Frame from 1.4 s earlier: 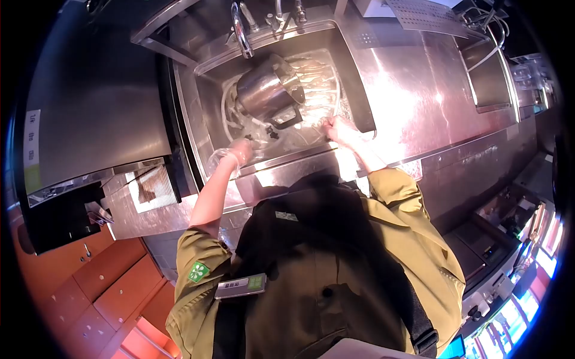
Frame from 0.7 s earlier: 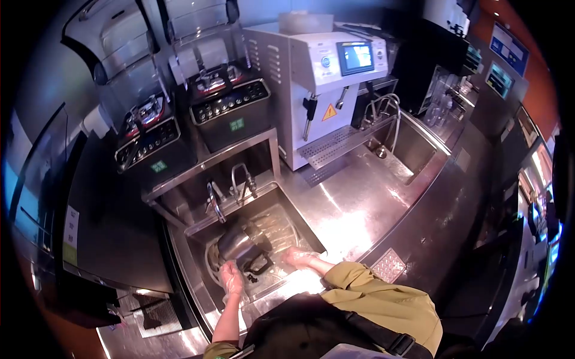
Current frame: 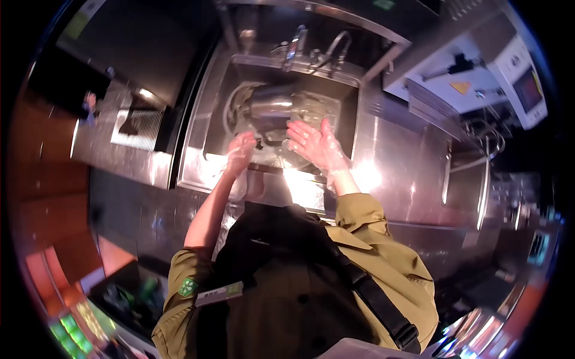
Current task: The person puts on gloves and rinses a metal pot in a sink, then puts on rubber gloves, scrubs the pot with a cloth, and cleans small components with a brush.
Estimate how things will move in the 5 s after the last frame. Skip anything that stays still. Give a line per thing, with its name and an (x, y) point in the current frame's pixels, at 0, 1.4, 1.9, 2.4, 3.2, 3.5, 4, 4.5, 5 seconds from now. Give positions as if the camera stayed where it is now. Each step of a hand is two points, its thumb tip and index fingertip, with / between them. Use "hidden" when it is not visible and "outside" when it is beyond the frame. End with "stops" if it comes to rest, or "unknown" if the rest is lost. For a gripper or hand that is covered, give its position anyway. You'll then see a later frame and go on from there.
left hand: (251, 141)/(251, 133) (87, 211)/(88, 209) (54, 184)/(53, 183) (54, 121)/(55, 116) (88, 36)/(90, 33) (116, 12)/(117, 12) outside outside outside
right hand: (327, 119)/(295, 123) (70, 200)/(75, 215) (54, 177)/(56, 189) (52, 116)/(50, 122) (95, 25)/(93, 29) (123, 8)/(121, 10) outside outside outside

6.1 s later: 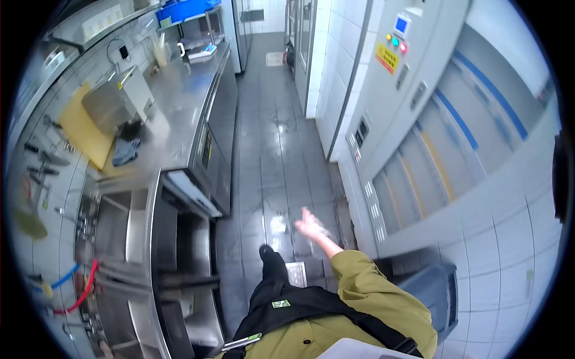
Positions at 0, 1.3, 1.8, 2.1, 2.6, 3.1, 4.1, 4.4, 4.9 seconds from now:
glass door with white frame: (303, 45) (303, 45) (312, 14) (295, 6) (273, 11) (273, 23) stops
pink rubber glove with white cuff: hidden hidden (332, 15) (332, 15) (332, 15) (334, 17) (329, 18) (299, 38) (293, 35)
left hand: (209, 325)/(211, 330) (288, 16)/(289, 17) (306, 6)/(307, 10) (279, 13)/(281, 11) (235, 32)/(234, 32) (245, 36)/(243, 36) (268, 55)/(266, 57) (289, 32)/(291, 36) (289, 29)/(292, 31)
right hand: (297, 223)/(302, 211) (301, 80)/(302, 83) (299, 89)/(299, 90) (295, 62)/(296, 64) (314, 28)/(315, 28) (336, 14)/(339, 12) (327, 16)/(329, 16) (299, 36)/(299, 38) (297, 32)/(296, 35)

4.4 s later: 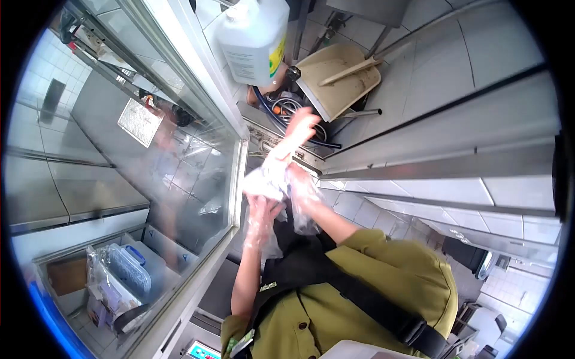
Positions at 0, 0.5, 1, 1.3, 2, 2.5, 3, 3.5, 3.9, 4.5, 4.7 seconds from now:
pink rubber glove with white cuff: (280, 160) (294, 198) (293, 216) (286, 236) (294, 235) (303, 237) (310, 227) (293, 218) (296, 222) (314, 203) (302, 228)
left hand: (265, 196)/(263, 184) (276, 207)/(278, 192) (260, 211)/(250, 199) (280, 221)/(268, 197) (321, 210)/(316, 167) (313, 220)/(301, 214) (340, 238)/(338, 235) (325, 254)/(326, 249) (324, 263)/(324, 261) (342, 284)/(345, 284) (348, 287)/(350, 284)
right hand: (290, 165)/(285, 162) (334, 207)/(320, 201) (317, 219)/(316, 217) (291, 235)/(299, 232) (314, 220)/(309, 190) (312, 229)/(305, 220) (316, 223)/(306, 220) (275, 222)/(272, 219) (269, 216)/(264, 211) (274, 145)/(267, 140) (256, 181)/(239, 172)

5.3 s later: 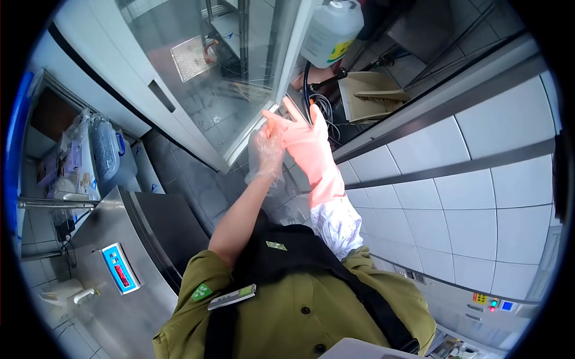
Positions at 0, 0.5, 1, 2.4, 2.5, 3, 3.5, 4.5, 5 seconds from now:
glass door with white frame: (207, 72) (207, 72) (207, 72) (207, 72) (207, 72) (207, 72) (207, 72) (231, 79) (343, 116)
pink rubber glove with white cuff: (323, 175) (336, 135) (345, 141) hidden hidden hidden hidden hidden hidden
pink rubber glove with white cuff: hidden hidden hidden hidden hidden hidden hidden (342, 224) (347, 255)
left hand: (276, 125)/(276, 125) (348, 199)/(351, 184) (355, 227)/(351, 228) (249, 164)/(249, 167) (250, 161)/(251, 164) (248, 159)/(248, 162) (229, 175)/(231, 177) (138, 60)/(152, 49) (235, 93)/(213, 70)
right hand: (283, 128)/(281, 107) (337, 86)/(323, 83) (340, 67)/(327, 64) (327, 85)/(330, 84) (328, 83)/(331, 82) (330, 79)/(332, 80) (333, 87)/(333, 89) (375, 216)/(364, 222) (363, 247)/(361, 242)

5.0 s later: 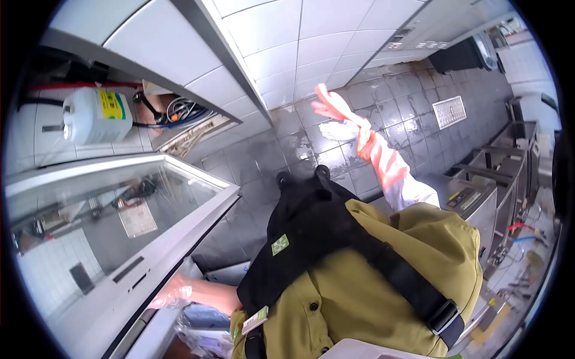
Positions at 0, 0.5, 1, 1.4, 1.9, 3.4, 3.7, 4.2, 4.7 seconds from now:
glass door with white frame: (117, 229) (109, 135) hidden hidden hidden hidden hidden hidden hidden
pink rubber glove with white cuff: (340, 115) (355, 120) (445, 130) (471, 129) (515, 113) (527, 109) (529, 104) (535, 104) (536, 104)
left hand: (134, 266)/(122, 282) (260, 144)/(254, 130) (452, 104)/(449, 115) (472, 106)/(471, 105) (518, 113)/(518, 113) (530, 109)/(529, 112) (533, 108)/(532, 112) stops
right hand: (335, 95)/(328, 95) (377, 115)/(370, 116) (438, 152)/(434, 151) (481, 162)/(473, 156) (525, 118)/(523, 119) (523, 100)/(523, 102) (526, 100)/(526, 102) (533, 107)/(534, 107) (535, 98)/(535, 98)

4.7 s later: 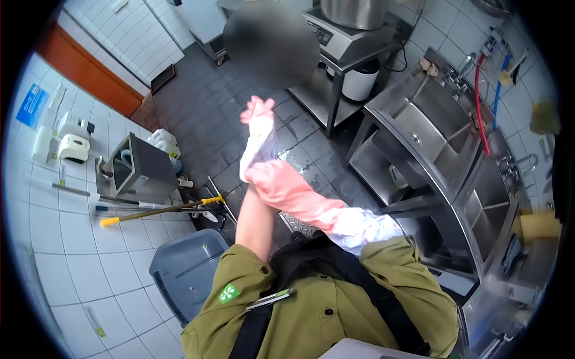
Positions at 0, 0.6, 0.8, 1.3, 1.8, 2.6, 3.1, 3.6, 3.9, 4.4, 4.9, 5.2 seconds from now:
pink rubber glove with white cuff: (259, 139) (269, 140) (267, 142) (241, 136) (229, 164) hidden hidden hidden hidden hidden hidden hidden
olive green cloth: (544, 118) (544, 118) (544, 118) (544, 118) (544, 118) (544, 118) (548, 113) (487, 85) (403, 72) (263, 54) (219, 31) (178, 32)
left hand: (264, 113)/(277, 108) (304, 117)/(304, 108) (306, 113)/(298, 100) (235, 74)/(243, 82) (235, 79)/(220, 83) (313, 79)/(314, 96) (366, 83)/(365, 86) (365, 75)/(366, 79) (368, 68)/(371, 74) (198, 106)/(206, 104) (163, 64)/(170, 62) (136, 91)/(142, 89)
right hand: (254, 183)/(251, 180) (238, 186)/(232, 183) (235, 204)/(230, 200) (266, 179)/(267, 163) (258, 256)/(266, 248) (490, 172)/(493, 159) unknown

